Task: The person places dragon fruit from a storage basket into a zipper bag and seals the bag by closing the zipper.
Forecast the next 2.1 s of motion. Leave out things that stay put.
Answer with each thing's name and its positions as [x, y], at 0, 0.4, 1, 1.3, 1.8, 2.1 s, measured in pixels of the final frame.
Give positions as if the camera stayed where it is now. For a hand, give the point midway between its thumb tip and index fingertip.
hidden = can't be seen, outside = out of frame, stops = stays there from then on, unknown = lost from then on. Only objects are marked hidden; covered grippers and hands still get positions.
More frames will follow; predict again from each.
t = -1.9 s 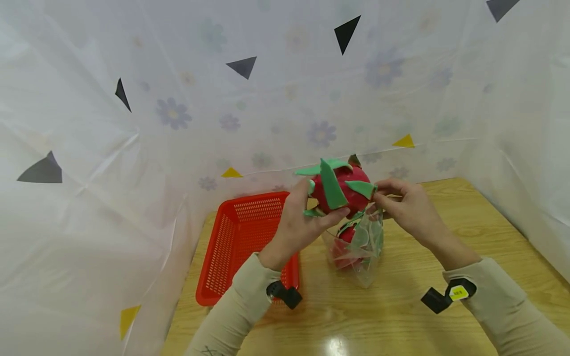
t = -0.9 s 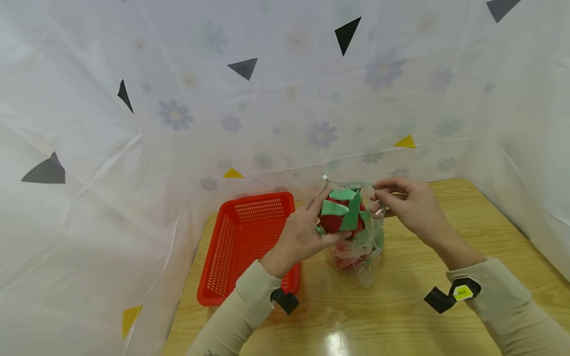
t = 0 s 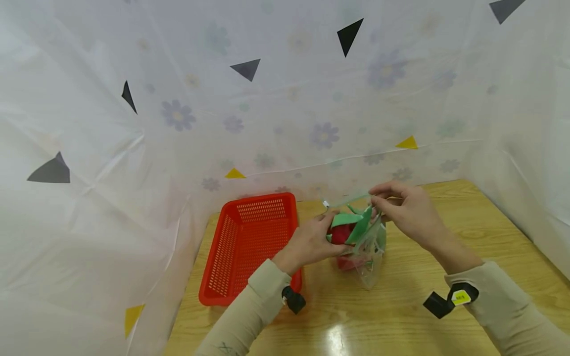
red dragon fruit with green leaves: [347, 229] [347, 230] [335, 241] [335, 241] [335, 241] [336, 248]
clear zipper bag with green cartoon print: [358, 243] [357, 243] [349, 236] stops
left hand: [351, 231] [344, 231] [320, 213] [314, 204] [306, 200] [303, 204]

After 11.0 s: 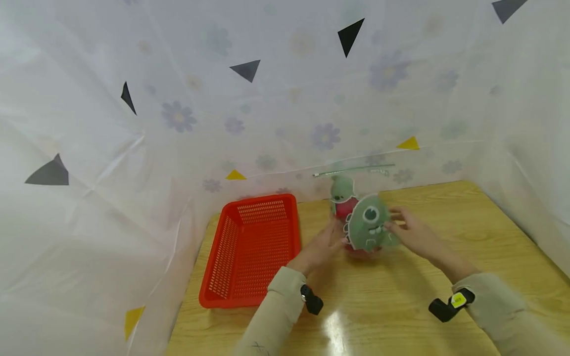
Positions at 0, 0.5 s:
left hand: [346, 225] [353, 242]
right hand: [391, 216] [403, 227]

